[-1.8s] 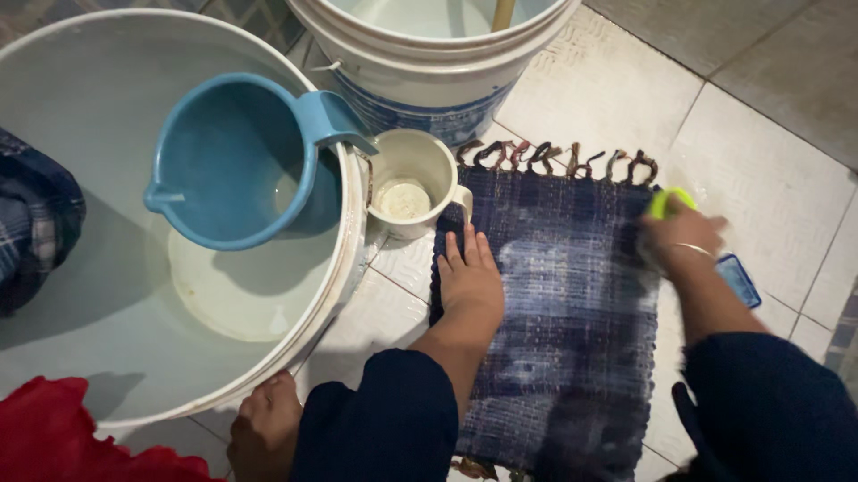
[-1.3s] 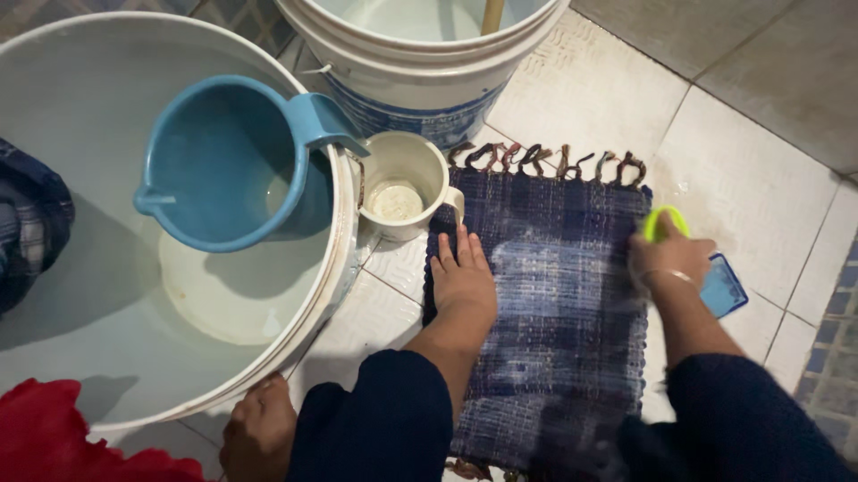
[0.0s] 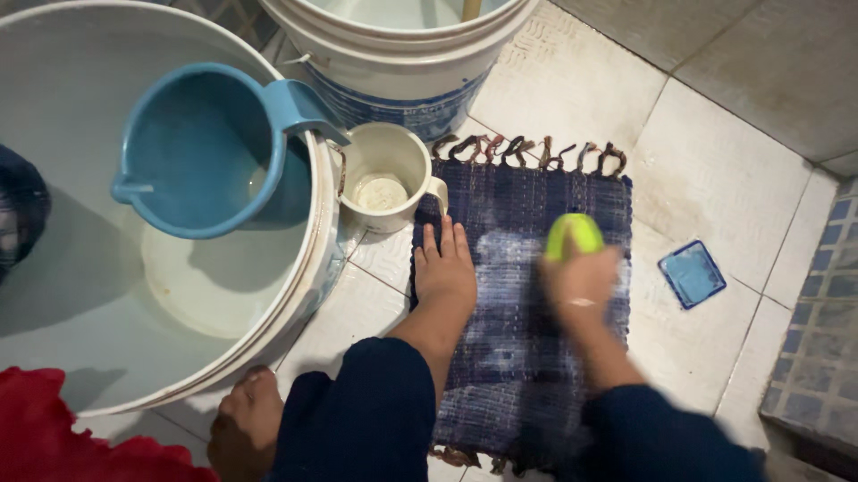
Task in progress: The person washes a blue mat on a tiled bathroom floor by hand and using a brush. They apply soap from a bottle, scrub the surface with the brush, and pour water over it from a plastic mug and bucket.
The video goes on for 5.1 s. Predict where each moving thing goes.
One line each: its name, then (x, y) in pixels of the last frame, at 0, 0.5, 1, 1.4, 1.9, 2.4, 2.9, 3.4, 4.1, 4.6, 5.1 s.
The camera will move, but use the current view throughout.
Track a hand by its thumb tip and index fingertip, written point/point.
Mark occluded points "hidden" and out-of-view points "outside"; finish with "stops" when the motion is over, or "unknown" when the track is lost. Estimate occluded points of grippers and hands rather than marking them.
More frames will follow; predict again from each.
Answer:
lime green scrub brush: (572, 241) (594, 251) (623, 270) (616, 281) (565, 263) (529, 233) (514, 239) (713, 281) (667, 254) (595, 215) (600, 208)
blue soap dish with soap: (692, 273) (692, 273) (692, 273) (692, 273) (692, 273) (692, 273) (692, 273) (739, 290) (726, 307) stops
right hand: (543, 260)/(568, 232) (560, 264)/(592, 236) (590, 278)/(624, 255) (582, 292)/(614, 266) (541, 273)/(578, 258) (509, 251)/(552, 241) (497, 265)/(515, 226) (684, 284)/(722, 271) (696, 240)/(670, 229) (583, 223)/(598, 207) (570, 216)/(602, 196)

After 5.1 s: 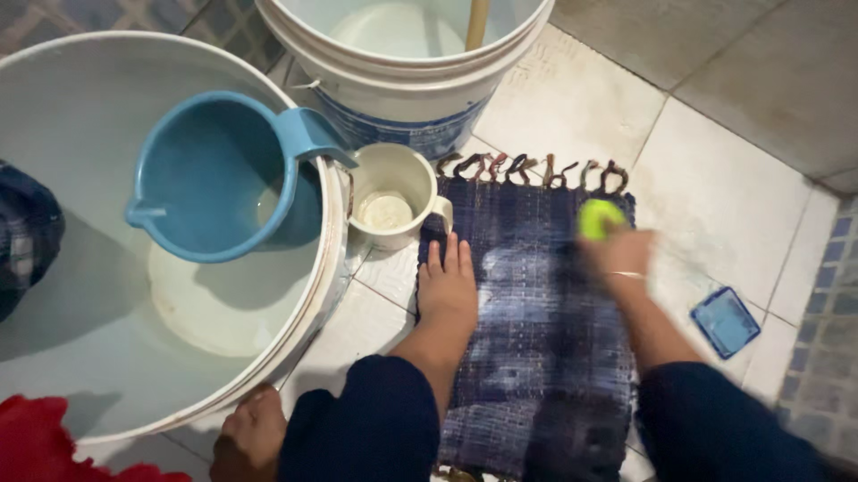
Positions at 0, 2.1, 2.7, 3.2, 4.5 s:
lime green scrub brush: (602, 224) (560, 243) (555, 248) (554, 247) (582, 246)
cream plastic mug: (390, 194) outside (415, 30) (432, 55) (556, 275)
left hand: (461, 278)/(462, 235) outside (403, 25)/(426, 21) (403, 63)/(421, 57) (579, 269)/(596, 267)
right hand: (573, 231)/(604, 212) (538, 260)/(575, 223) (524, 271)/(562, 227) (525, 271)/(561, 225) (593, 237)/(566, 238)

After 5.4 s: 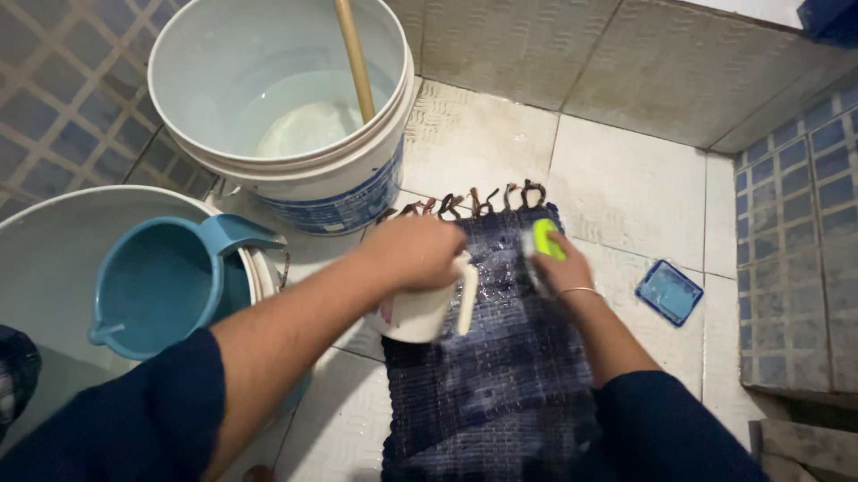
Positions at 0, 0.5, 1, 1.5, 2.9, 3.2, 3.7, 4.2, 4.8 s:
lime green scrub brush: (543, 248) (555, 270) (525, 286) (558, 299) (483, 257) (588, 233) (560, 222) (560, 211) (565, 205)
cream plastic mug: (420, 297) (340, 282) (332, 297) stops
left hand: (446, 271)/(448, 263) (387, 310)/(385, 302) (434, 306)/(430, 281) (442, 391)/(434, 300) (439, 334)/(437, 295) (439, 340)/(437, 298) (439, 341)/(437, 300) (444, 337)/(445, 300) (445, 336)/(446, 298)
right hand: (528, 254)/(535, 236) (530, 296)/(541, 263) (503, 307)/(522, 286) (530, 324)/(543, 289) (469, 285)/(479, 253) (549, 243)/(568, 226) (533, 235)/(549, 214) (525, 223)/(540, 201) (536, 217)/(553, 196)

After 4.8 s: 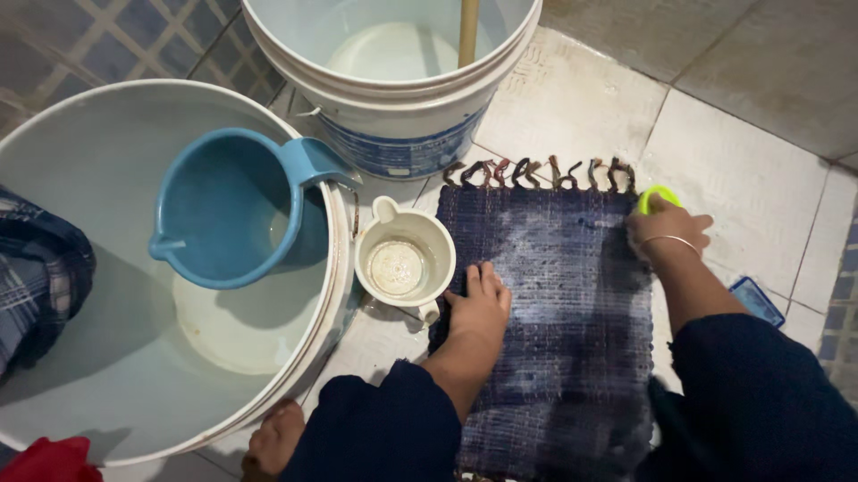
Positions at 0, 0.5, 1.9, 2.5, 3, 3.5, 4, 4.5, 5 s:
lime green scrub brush: (658, 208) (644, 197) (514, 230) (524, 223) (521, 213) (546, 206) (574, 213) (611, 223) (627, 246)
right hand: (622, 214)/(645, 193) (605, 206)/(627, 186) (505, 250)/(528, 226) (515, 251)/(529, 222) (512, 238)/(525, 203) (534, 228)/(559, 205) (541, 235)/(568, 208) (573, 238)/(622, 226) (586, 260)/(613, 238)

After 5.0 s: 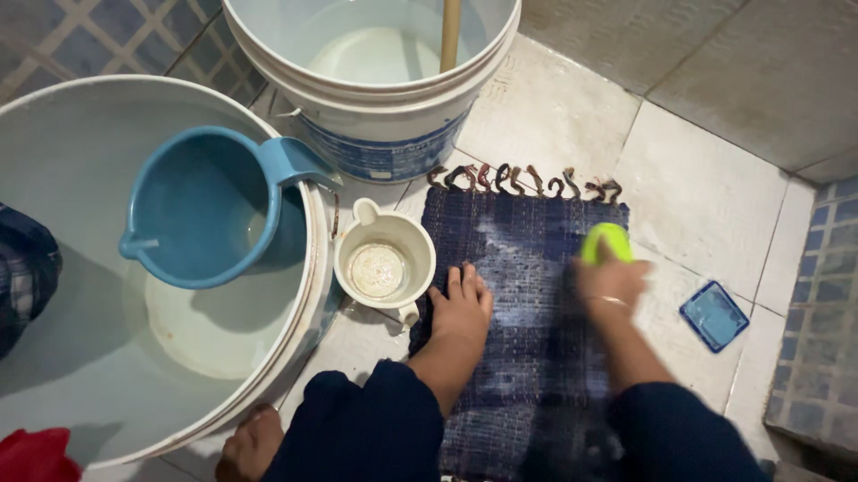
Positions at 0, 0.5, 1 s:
lime green scrub brush: (606, 249) (597, 271) (599, 295)
left hand: (473, 327)/(480, 276) (461, 375)/(480, 279) (461, 377)/(480, 280)
right hand: (567, 263)/(593, 241) (564, 286)/(596, 266) (568, 298)/(598, 295)

